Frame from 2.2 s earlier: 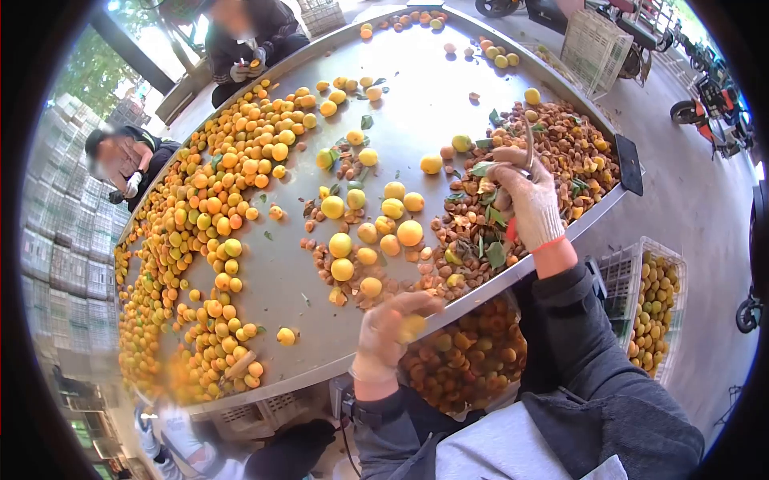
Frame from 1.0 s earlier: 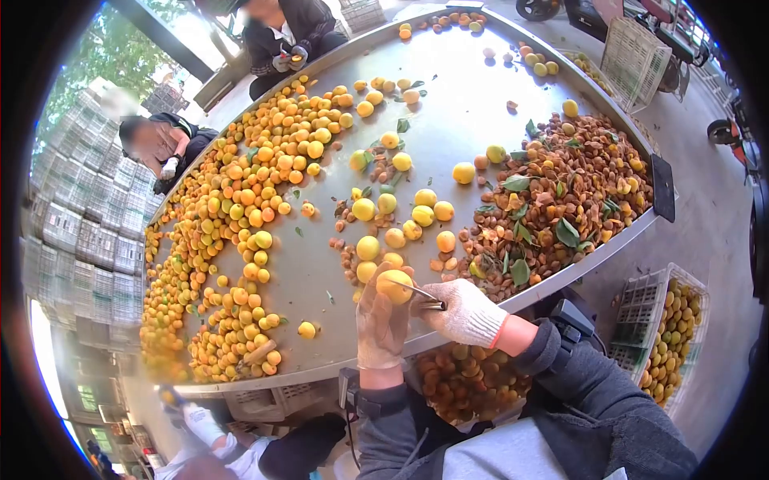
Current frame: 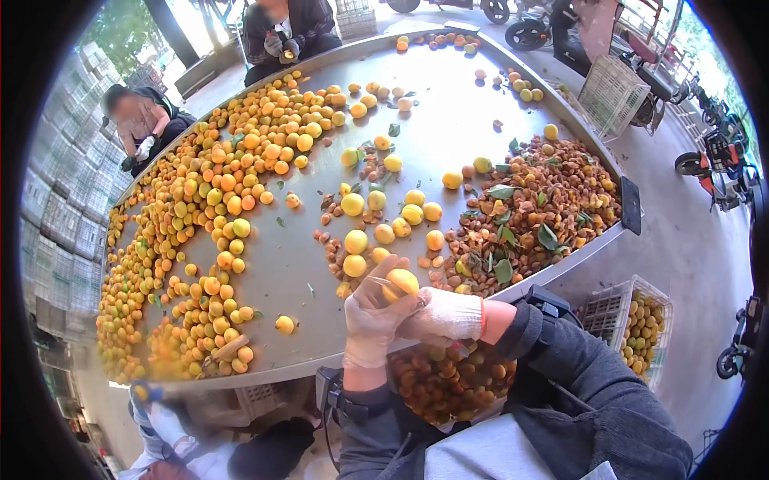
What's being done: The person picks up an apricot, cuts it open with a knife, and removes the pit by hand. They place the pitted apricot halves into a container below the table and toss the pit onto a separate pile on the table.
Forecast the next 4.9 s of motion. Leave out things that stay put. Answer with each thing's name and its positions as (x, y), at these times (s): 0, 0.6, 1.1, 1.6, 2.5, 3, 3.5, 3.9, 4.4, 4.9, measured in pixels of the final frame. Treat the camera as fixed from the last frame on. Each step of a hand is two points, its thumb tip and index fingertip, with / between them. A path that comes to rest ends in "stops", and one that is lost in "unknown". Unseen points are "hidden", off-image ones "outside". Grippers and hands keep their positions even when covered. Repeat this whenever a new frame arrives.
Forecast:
curved knife with red handle: (408, 300) (420, 252) (463, 242) (478, 213) (445, 208) (410, 255) (458, 231) (487, 212) (426, 288) (411, 289)
large yellow apricot: (400, 286) (394, 280) (368, 292) (373, 289) (373, 283) (376, 277) (445, 325) hidden hidden hidden
yellow apricot: (354, 265) (354, 265) (354, 265) (354, 265) (354, 265) (354, 265) (354, 265) (360, 257) (380, 271) (393, 280)
left hand: (417, 296)/(395, 259) (402, 286)/(373, 258) (342, 279)/(359, 264) (340, 276)/(365, 261) (361, 274)/(375, 261) (360, 271)/(371, 260) (427, 307)/(423, 289) (373, 262)/(356, 247) (362, 272)/(377, 247) (388, 276)/(378, 250)
right hand: (406, 329)/(407, 339) (395, 273)/(391, 264) (442, 263)/(439, 256) (443, 237)/(432, 223) (412, 208)/(411, 194) (416, 269)/(409, 248) (439, 241)/(437, 242) (463, 230)/(455, 222) (422, 306)/(412, 303) (408, 310)/(396, 304)

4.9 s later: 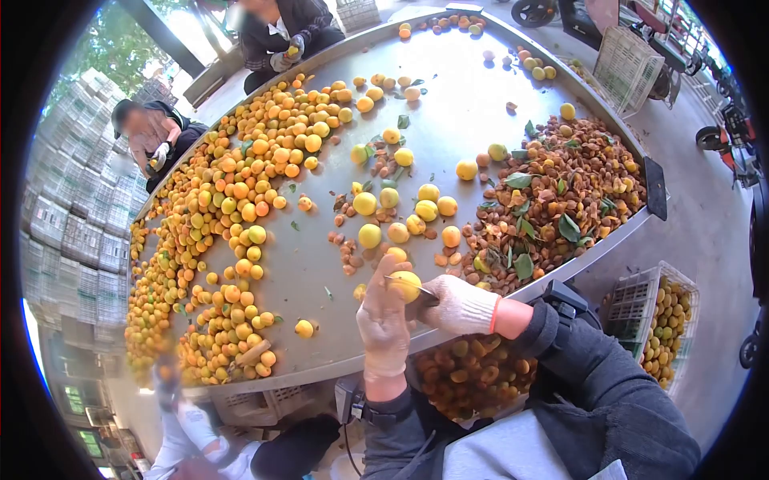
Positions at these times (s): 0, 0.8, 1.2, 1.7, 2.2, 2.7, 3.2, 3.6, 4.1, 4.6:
curved knife with red handle: (424, 293) (429, 303) (429, 312) (425, 317) (429, 306) (431, 306) (452, 271) (462, 267) (507, 220) (389, 275)
yellow apricot: (402, 287) (406, 287) (400, 292) (394, 298) (404, 293) (410, 295) (441, 285) (390, 286) (415, 291) (409, 294)
left hand: (395, 285)/(385, 256) (423, 301)/(401, 261) (418, 304)/(392, 269) (409, 305)/(384, 278) (420, 299)/(398, 269) (426, 301)/(408, 272) (446, 296)/(422, 259) (390, 281)/(395, 262) (395, 278)/(417, 263) (408, 282)/(411, 277)
right hand: (421, 315)/(409, 309) (419, 322)/(413, 320) (419, 313)/(406, 295) (409, 323)/(398, 305) (420, 309)/(410, 298) (423, 336)/(428, 343) (436, 294)/(437, 270) (445, 307)/(437, 295) (454, 226)/(444, 211) (370, 282)/(359, 282)

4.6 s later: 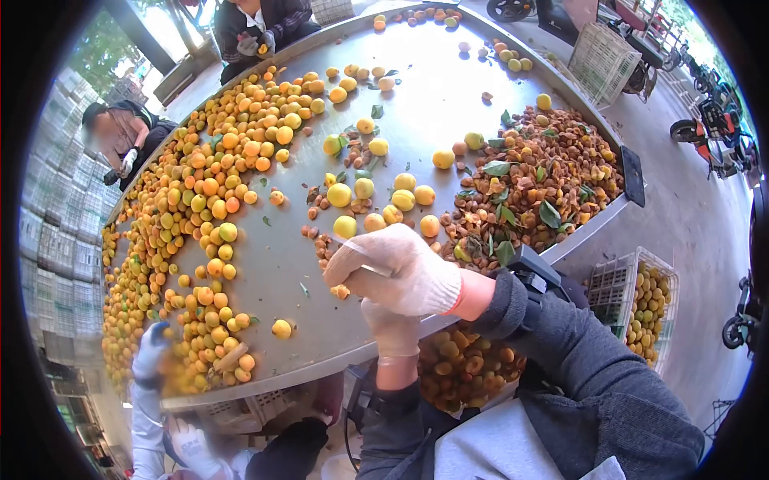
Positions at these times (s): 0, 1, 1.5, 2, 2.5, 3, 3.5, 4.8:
curved knife with red handle: (375, 264) (431, 201) (447, 183) (463, 214) (526, 177) (441, 261) (411, 288) (441, 263)
yellow apricot: (393, 286) (381, 293) (364, 286) (398, 280) hidden hidden hidden hidden
small orange-yellow apricot: hidden hidden hidden hidden (379, 279) (368, 266) (376, 274) (421, 279)
left hand: (390, 274)/(392, 268) (376, 277)/(378, 261) (344, 275)/(350, 265) (370, 272)/(400, 259) (379, 277)/(364, 270) (364, 278)/(363, 246) (356, 284)/(369, 251) (436, 293)/(404, 245)
right hand: (355, 273)/(343, 273) (398, 207)/(394, 194) (405, 196)/(401, 184) (431, 215)/(433, 225) (511, 152)/(497, 153) (424, 273)/(423, 262) (409, 304)/(395, 294) (429, 289)/(422, 260)

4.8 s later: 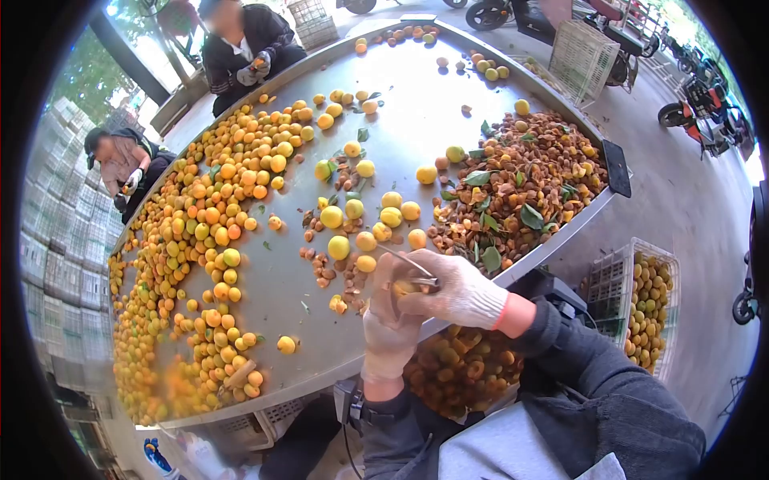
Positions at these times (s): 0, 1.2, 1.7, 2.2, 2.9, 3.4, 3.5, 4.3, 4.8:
curved knife with red handle: (421, 271) (436, 211) (408, 202) (371, 290) (444, 210) (510, 181) (519, 178) (416, 278) (394, 296)
small orange-yellow apricot: (404, 287) (380, 284) (379, 287) (361, 276) (397, 292) (440, 328) (483, 333) hidden hidden
orange apricot: (417, 239) (417, 239) (417, 239) (417, 239) (417, 239) (417, 239) (417, 239) (372, 277) (372, 288)
left hand: (419, 299)/(386, 257) (366, 284)/(371, 269) (362, 283)/(369, 266) (356, 280)/(356, 266) (403, 286)/(388, 279) (442, 315)/(428, 295) (439, 293)/(431, 270) (356, 280)/(370, 254) (365, 287)/(362, 265)
right hand: (410, 296)/(404, 270) (386, 227)/(383, 210) (379, 209)/(377, 199) (385, 295)/(381, 286) (425, 232)/(420, 216) (490, 197)/(484, 184) (497, 192)/(492, 180) (425, 293)/(410, 286) (394, 305)/(381, 293)

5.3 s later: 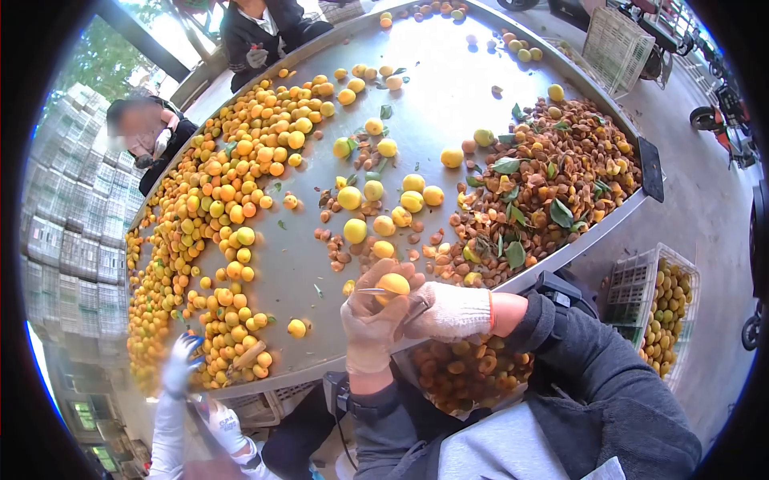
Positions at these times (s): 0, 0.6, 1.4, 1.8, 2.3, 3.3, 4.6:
curved knife with red handle: (406, 302) (439, 232) (490, 221) (491, 192) (550, 169) (501, 196) (412, 290)
orange apricot: (392, 288) (406, 283) (423, 275) (392, 268) hidden hidden hidden
golden apricot: (382, 250) (382, 250) (382, 250) (392, 243) (404, 235) (380, 248) (381, 274)
left hand: (401, 290)/(383, 260) (411, 283)/(400, 256) (409, 265)/(417, 249) (391, 260)/(390, 245) (410, 244)/(401, 228) (387, 255)/(381, 232) (400, 276)/(375, 254)
right hand: (413, 327)/(403, 333) (421, 271)/(413, 262) (444, 219)/(440, 207) (458, 193)/(459, 180) (516, 168)/(512, 158) (479, 217)/(473, 210) (407, 313)/(401, 316)

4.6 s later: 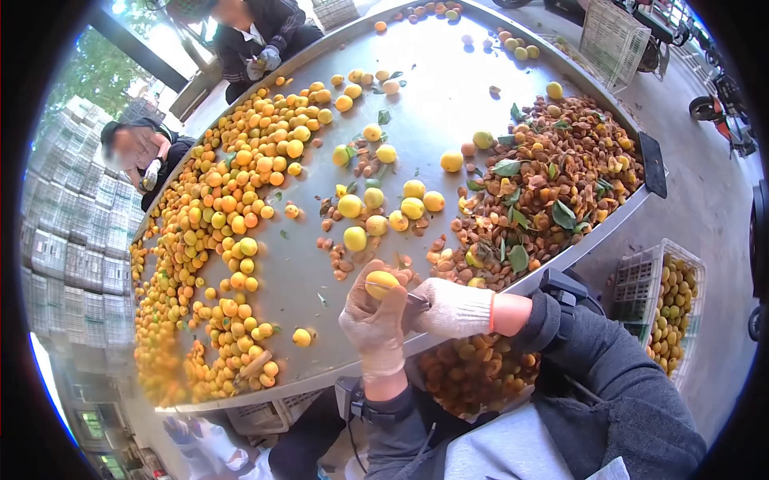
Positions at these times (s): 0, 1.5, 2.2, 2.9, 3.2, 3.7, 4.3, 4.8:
curved knife with red handle: (415, 299) (445, 241) (435, 266) (499, 232) (496, 184) (491, 198) (537, 175) (462, 240)
golden apricot: (382, 284) (421, 268) hidden hidden (429, 270) (390, 267) hidden hidden
pale yellow apricot: (376, 224) (376, 224) (376, 224) (376, 224) (376, 224) (376, 224) (382, 221) (395, 251)
left hand: (401, 286)/(376, 264) (432, 276)/(411, 251) (416, 278)/(416, 267) (430, 273)/(428, 261) (418, 265)/(426, 256) (399, 260)/(381, 251) (377, 236)/(366, 218) (387, 261)/(387, 230)
right hand: (409, 322)/(404, 325) (432, 266)/(429, 250) (420, 270)/(409, 265) (449, 227)/(446, 209) (458, 187)/(454, 174) (460, 203)/(453, 190) (506, 181)/(499, 167) (451, 258)/(443, 247)

